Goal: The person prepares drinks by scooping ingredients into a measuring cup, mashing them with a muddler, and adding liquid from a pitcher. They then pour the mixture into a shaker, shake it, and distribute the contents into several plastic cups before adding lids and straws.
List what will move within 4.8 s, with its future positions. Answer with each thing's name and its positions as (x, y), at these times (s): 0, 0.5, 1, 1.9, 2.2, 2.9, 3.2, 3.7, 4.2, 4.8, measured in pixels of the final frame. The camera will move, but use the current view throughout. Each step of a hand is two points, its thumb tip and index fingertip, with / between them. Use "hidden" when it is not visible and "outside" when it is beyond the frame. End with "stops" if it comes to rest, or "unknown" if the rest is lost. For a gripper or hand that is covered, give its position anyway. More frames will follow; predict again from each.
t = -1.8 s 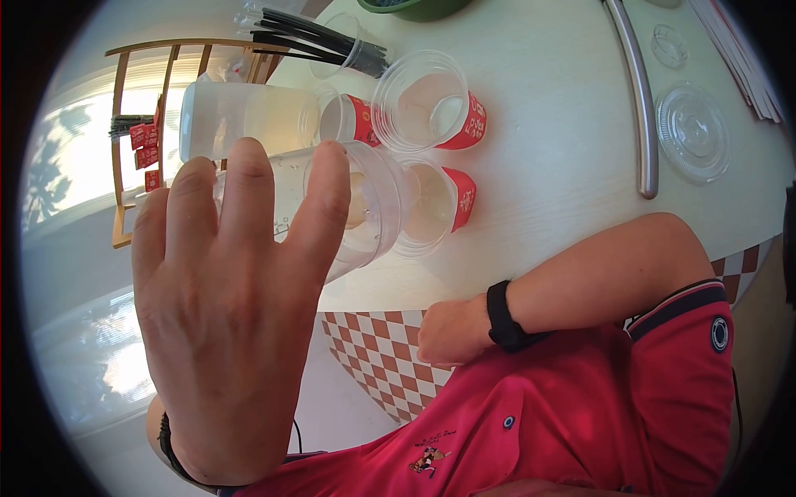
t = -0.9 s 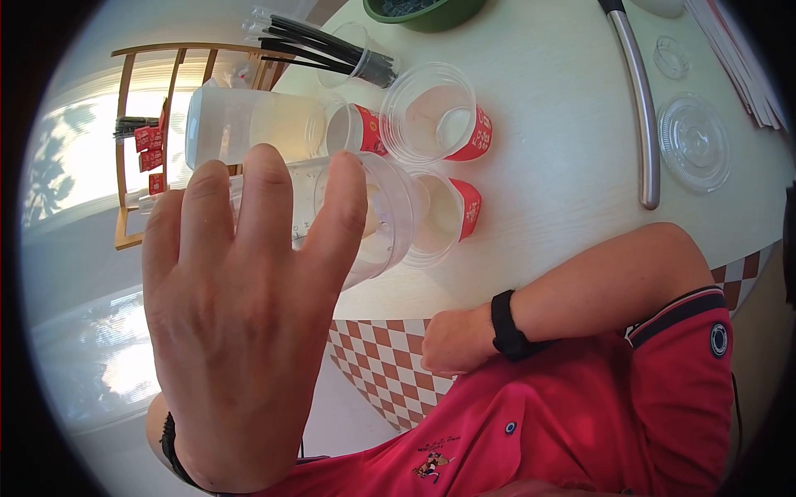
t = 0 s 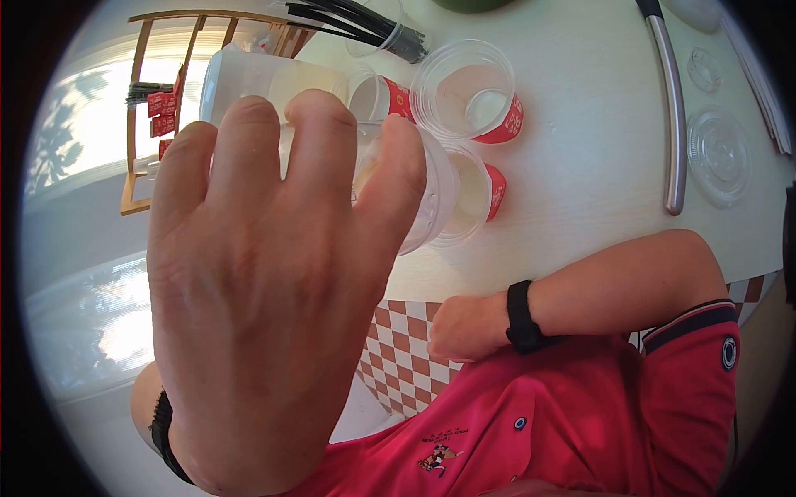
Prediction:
clear measuring shaker cup: (311, 186) (306, 185) (299, 189) (300, 190) (298, 204) (298, 254) (352, 275) (370, 270) (369, 287) (377, 300)
clear domed shaker lid: (432, 189) (444, 189) (449, 193) (438, 192) (410, 191) (350, 215) (349, 236) (365, 236) (337, 283) (347, 302)
left hand: (310, 205)/(384, 123) (325, 210)/(407, 128) (314, 212)/(382, 128) (303, 216)/(372, 125) (260, 249)/(326, 137) (329, 283)/(275, 213) (391, 301)/(320, 235) (406, 290)/(337, 236) (411, 310)/(344, 247) (406, 342)/(366, 249)
right hand: (458, 347)/(453, 342) (458, 347)/(459, 343) (466, 359)/(457, 345) (462, 351)/(456, 344) (460, 352)/(454, 345) (455, 356)/(460, 345) (451, 358)/(454, 347) (330, 335)/(260, 292) (306, 324)/(287, 288) (305, 341)/(299, 296)

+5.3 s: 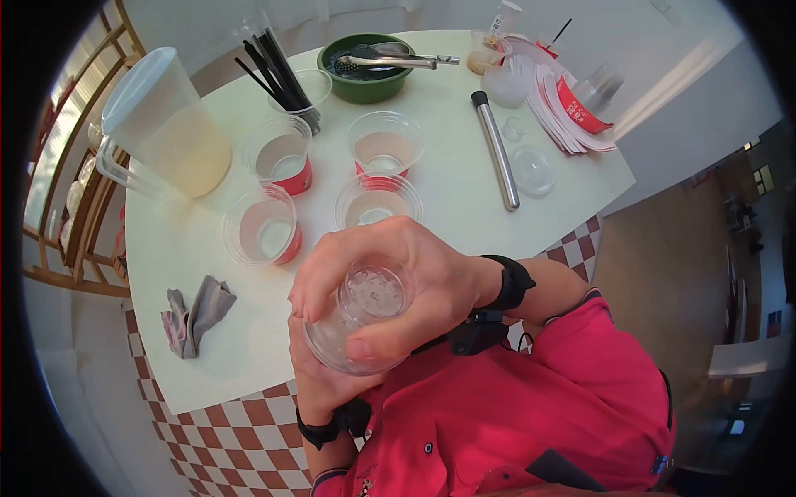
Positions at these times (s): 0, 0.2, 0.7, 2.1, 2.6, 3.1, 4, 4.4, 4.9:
clear measuring shaker cup: (333, 342) (335, 355) (338, 371) (318, 334) (320, 332) (368, 344) (393, 337) (401, 312) (371, 311)
clear domed shaker lid: (363, 308) (371, 318) (374, 332) (319, 298) (359, 280) (427, 284) (463, 260) (530, 161) (497, 128)
small clear shaker cap: (514, 129) (514, 129) (514, 129) hidden (454, 158) hidden hidden (454, 155) (454, 155)
pale lemon slice: hidden hidden hidden hidden hidden hidden hidden (386, 330) (365, 323)
left hand: (392, 367)/(328, 293) (391, 385)/(351, 303) (400, 390)/(358, 303) (362, 352)/(293, 301) (370, 351)/(289, 293) (408, 362)/(330, 303) (429, 386)/(367, 287) (429, 366)/(356, 274) (405, 351)/(330, 278)
right hand: (362, 358)/(314, 321) (374, 357)/(338, 333) (389, 378)/(340, 354) (518, 128)/(519, 122) (461, 172)/(455, 156) (428, 350)/(360, 225) (467, 350)/(392, 304) (579, 120)/(467, 87) (487, 151)/(481, 123)

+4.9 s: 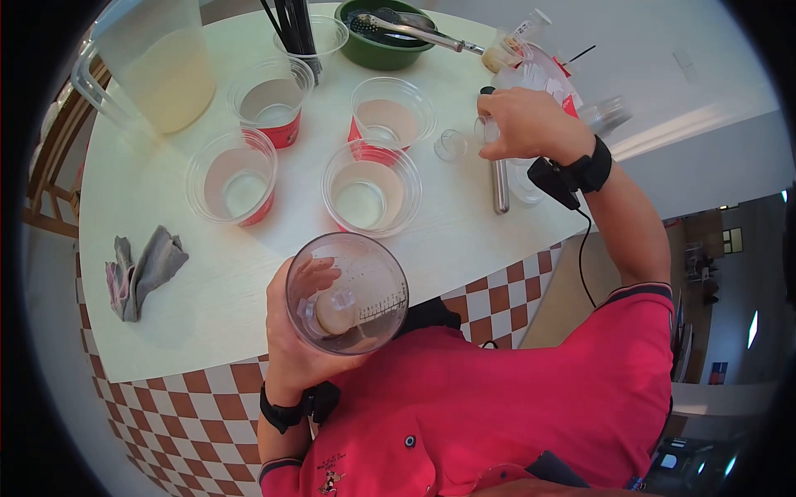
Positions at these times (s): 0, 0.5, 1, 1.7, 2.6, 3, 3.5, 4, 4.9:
clear measuring shaker cup: (345, 298) (359, 307) (361, 316) (360, 318) (333, 341) (332, 347) (265, 297) (341, 2) outside
clear domed shaker lid: (504, 128) hidden hidden hidden (460, 125) (471, 129) stops
perforated metal tongs: (414, 31) (414, 31) (414, 31) (414, 31) (414, 31) (414, 31) (414, 31) (419, 25) outside
pale lemon slice: (336, 311) hidden hidden hidden hidden hidden (283, 268) (314, 15) outside
left hand: (376, 347)/(302, 252) (377, 345)/(320, 264) (373, 349)/(317, 267) (373, 350)/(315, 269) (361, 354)/(282, 268) (356, 345)/(258, 272) (351, 321)/(169, 192) (348, 97)/outside (361, 49)/outside
right hand: (493, 148)/(494, 120) (478, 135)/(474, 130) (483, 142)/(474, 130) (467, 132)/(464, 126) (457, 149)/(426, 130) (488, 194)/(465, 160) (526, 101)/(528, 76) (437, 50)/(447, 42) (586, 30)/(583, 10)

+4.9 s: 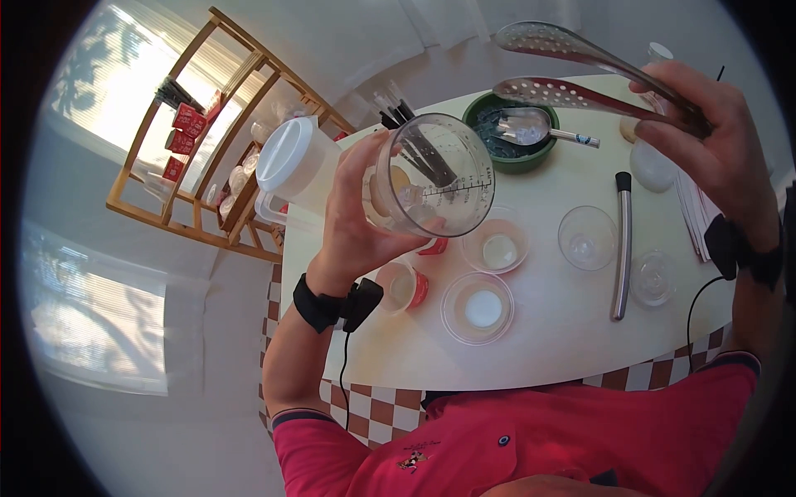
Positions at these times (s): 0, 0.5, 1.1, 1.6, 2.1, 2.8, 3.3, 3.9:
clear measuring shaker cup: (425, 180) (479, 205) (475, 209) (441, 153) (424, 168) (453, 235) (467, 236) (400, 176)
perforated metal tongs: (599, 82) (518, 207) (509, 210) (561, 83) (555, 101) (464, 259) (469, 257) (524, 97)
pale lemon slice: (386, 193) hidden hidden (427, 188) (406, 202) hidden hidden (389, 209)
left hand: (438, 226)/(384, 137) (477, 230)/(451, 139) (469, 233)/(443, 148) (449, 203)/(402, 119) (433, 218)/(384, 135) (455, 248)/(404, 177) (464, 256)/(429, 177) (415, 225)/(360, 153)
right hand: (641, 136)/(637, 98) (566, 237)/(592, 205) (552, 230)/(579, 201) (605, 114)/(625, 104) (572, 113)/(592, 106) (544, 278)/(534, 239) (535, 264)/(543, 242) (567, 114)/(594, 107)

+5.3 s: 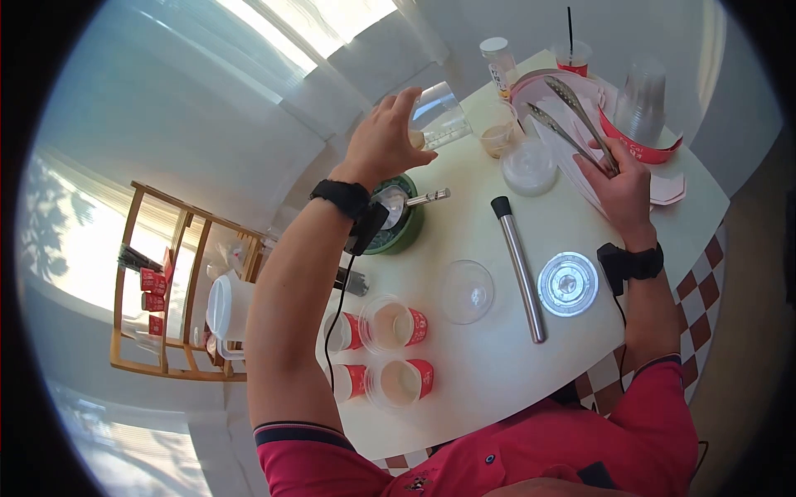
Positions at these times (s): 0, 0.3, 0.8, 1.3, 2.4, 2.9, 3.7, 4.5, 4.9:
clear measuring shaker cup: (433, 118) (466, 104) (489, 105) (471, 103) (234, 446) (330, 434) (345, 426) (338, 430) (336, 432)
perforated metal tongs: (576, 127) (582, 128) (579, 130) (574, 130) (558, 132) (422, 194) (390, 202) stops
left hand: (430, 154)/(417, 93) (443, 125)/(461, 74) (455, 109)/(488, 76) (434, 104)/(466, 73) (263, 464)/(210, 422) (360, 438)/(313, 429) (372, 436)/(319, 423) stops
right hand: (579, 160)/(594, 147) (587, 160)/(600, 146) (590, 162)/(603, 150) (586, 163)/(600, 153) (559, 178)/(562, 160) (426, 228)/(444, 206) (371, 233)/(363, 198) (536, 353)/(544, 322) (463, 335)/(480, 249)

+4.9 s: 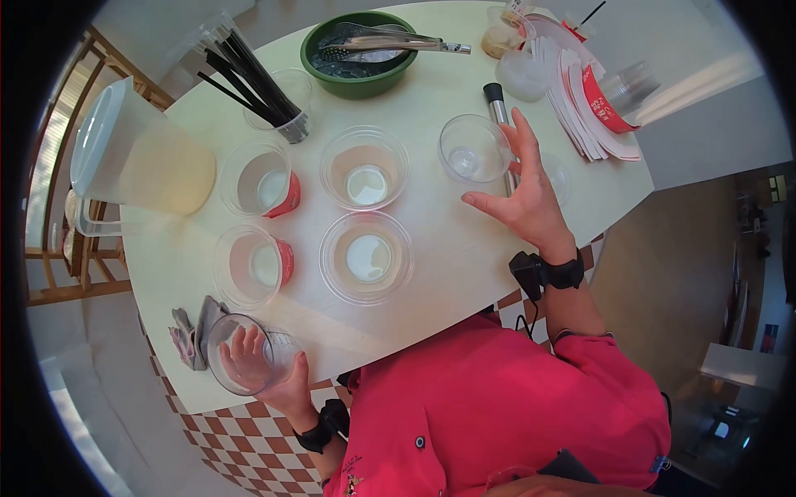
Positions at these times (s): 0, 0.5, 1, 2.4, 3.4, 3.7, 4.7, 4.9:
clear measuring shaker cup: (251, 354) (255, 352) (262, 352) (278, 356) (277, 358) (274, 407) (470, 118) (464, 119)
clear domed shaker lid: (474, 149) (461, 146) (455, 146) (253, 371) (269, 365) (259, 386) (492, 87) (490, 84)
small clear shaker cap: (463, 163) (452, 161) (448, 160) hidden hidden (256, 376) (503, 70) (509, 61)
left hand: (301, 350)/(220, 341) (301, 350)/(223, 339) (306, 351)/(227, 340) (315, 359)/(237, 340) (318, 356)/(247, 332) (328, 392)/(261, 358) (291, 349)/(286, 349) (289, 347)/(284, 350)
right hand: (468, 199)/(518, 111) (449, 186)/(488, 115) (443, 185)/(483, 115) (283, 358)/(219, 363) (284, 393)/(211, 382) (293, 463)/(157, 383) (458, 139)/(482, 84) (462, 137)/(485, 79)

